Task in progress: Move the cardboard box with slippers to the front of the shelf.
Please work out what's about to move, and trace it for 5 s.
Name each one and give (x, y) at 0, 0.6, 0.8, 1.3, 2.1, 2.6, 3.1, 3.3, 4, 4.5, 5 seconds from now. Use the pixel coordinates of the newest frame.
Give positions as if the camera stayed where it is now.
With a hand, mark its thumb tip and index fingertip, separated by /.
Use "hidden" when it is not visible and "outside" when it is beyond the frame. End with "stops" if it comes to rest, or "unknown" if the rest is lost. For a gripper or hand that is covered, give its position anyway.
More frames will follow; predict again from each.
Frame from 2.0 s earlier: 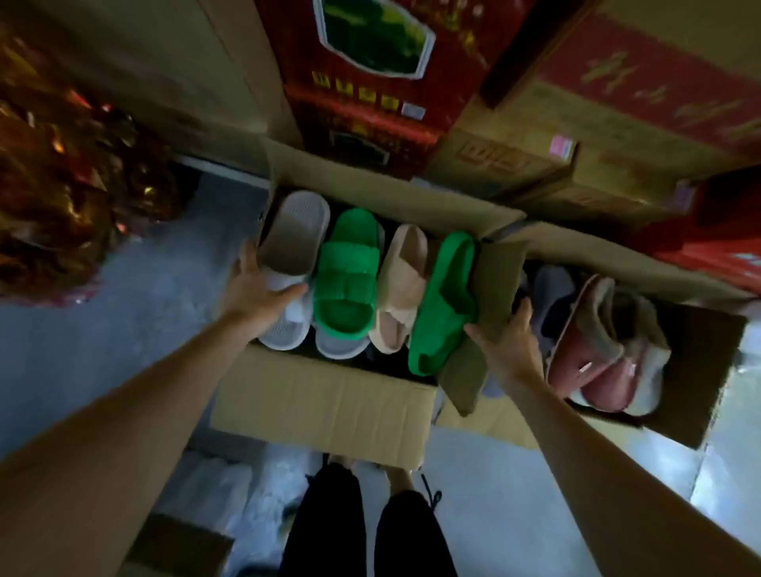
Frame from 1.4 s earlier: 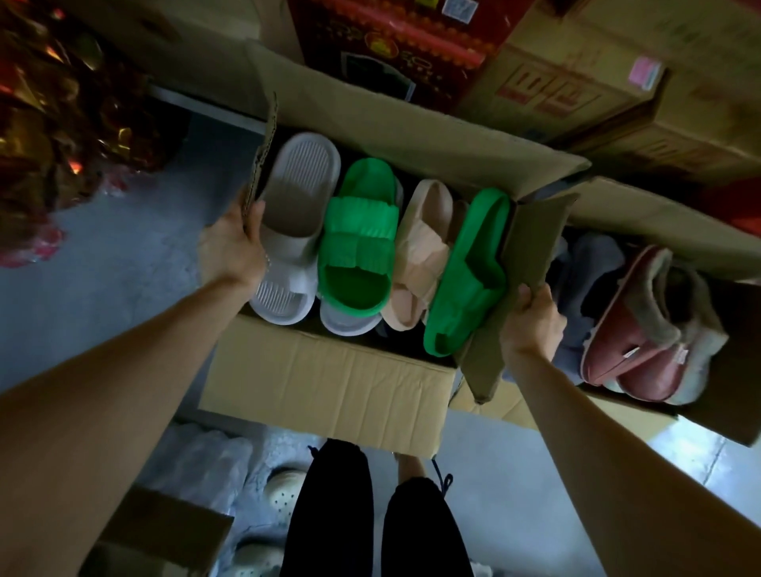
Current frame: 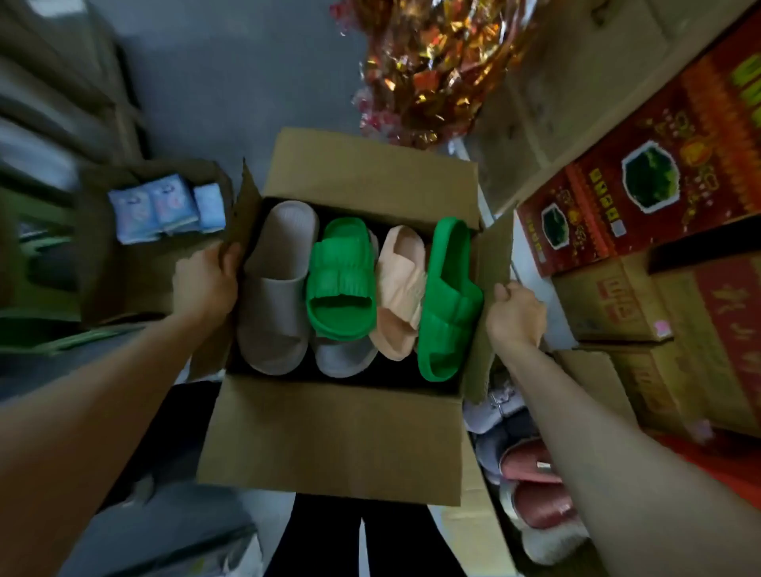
cardboard box of rubber slides: (357, 303) (39, 58) outside outside outside outside outside outside outside outside outside
left hand: (231, 242)/(229, 261) outside outside outside outside outside outside outside outside outside outside
right hand: (505, 283)/(497, 294) outside outside outside outside outside outside outside outside outside outside

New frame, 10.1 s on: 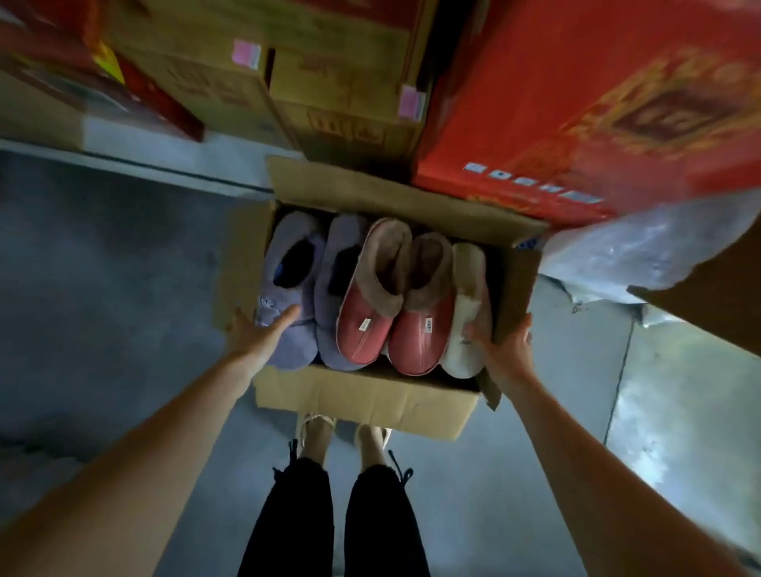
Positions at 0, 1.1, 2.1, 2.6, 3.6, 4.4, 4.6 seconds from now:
cardboard box of cotton slippers: (380, 300) (378, 294) (382, 296) (331, 329) hidden hidden hidden
left hand: (300, 301)/(246, 301) (252, 287)/(260, 307) (263, 249)/(251, 266) (131, 330)/(123, 353) unknown
right hand: (464, 320)/(519, 307) (478, 314)/(489, 313) (511, 309)/(507, 326) (493, 328)/(490, 353) unknown

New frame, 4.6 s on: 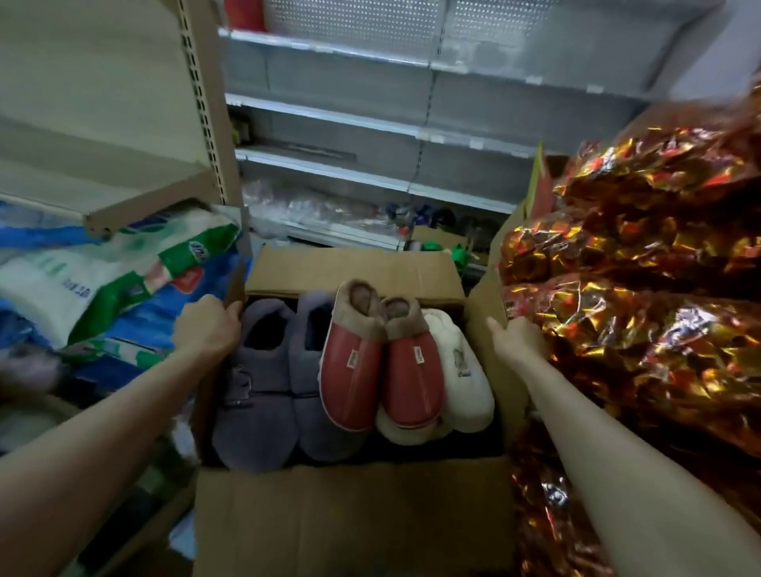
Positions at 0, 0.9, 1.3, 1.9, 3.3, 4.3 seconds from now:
cardboard box of cotton slippers: (357, 387) (388, 228) (379, 207) (355, 207) (363, 246) (362, 247)
left hand: (237, 300)/(221, 322) (339, 170)/(329, 180) (338, 162)/(331, 171) (325, 170)/(321, 177) (339, 218)/(335, 222) (336, 219)/(332, 223)
right hand: (490, 317)/(500, 337) (455, 190)/(459, 202) (430, 175)/(435, 184) (397, 187)/(397, 191) (395, 230)/(396, 235) (394, 234)/(393, 233)

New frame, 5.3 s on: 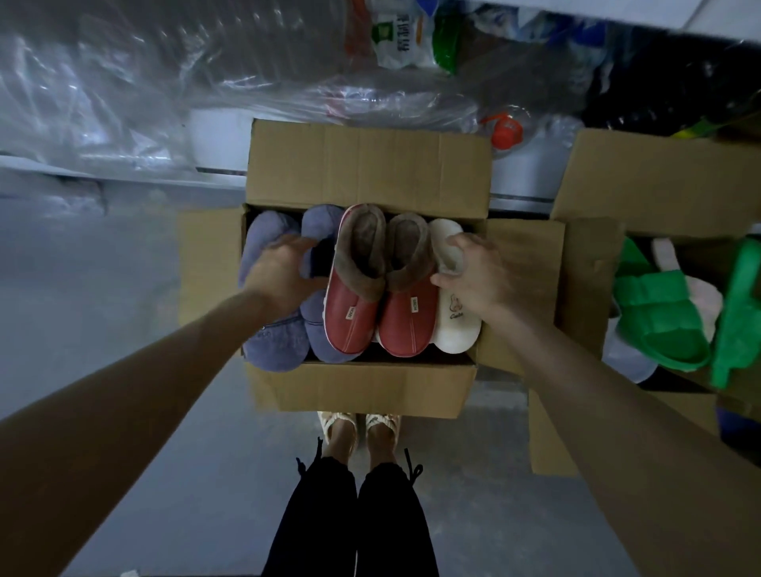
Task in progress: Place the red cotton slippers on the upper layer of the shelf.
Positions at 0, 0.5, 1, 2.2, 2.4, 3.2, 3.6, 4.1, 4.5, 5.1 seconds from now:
red cotton slipper: (408, 285) (411, 284) (442, 280) hidden hidden hidden hidden hidden hidden hidden
left hand: (325, 276)/(316, 241) (363, 308)/(362, 281) (397, 333)/(397, 312) unknown
right hand: (432, 269)/(446, 233) (395, 305)/(397, 277) (463, 328)/(466, 300) unknown

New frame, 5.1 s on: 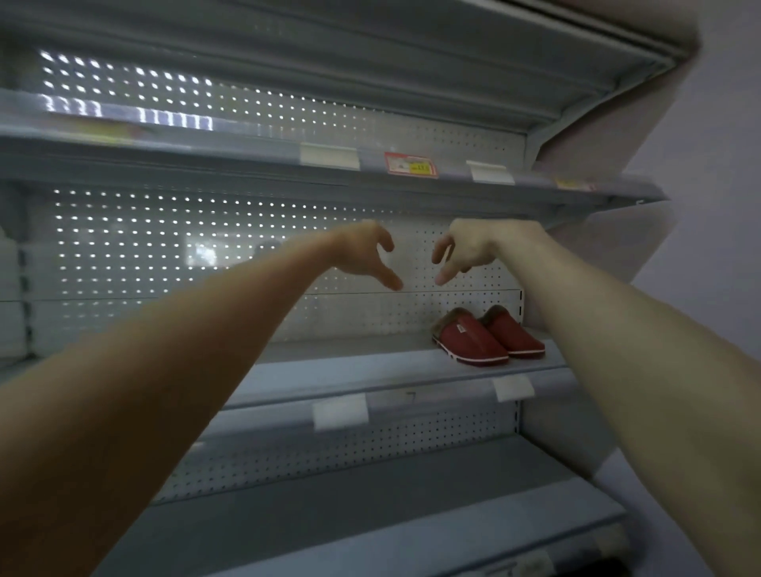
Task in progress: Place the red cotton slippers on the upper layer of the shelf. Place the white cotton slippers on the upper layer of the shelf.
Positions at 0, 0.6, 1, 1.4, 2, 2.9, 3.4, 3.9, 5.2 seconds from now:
left hand: (405, 283)/(393, 244) (136, 405)/(172, 315) unknown
right hand: (434, 285)/(432, 265) (247, 384)/(270, 341) outside unknown

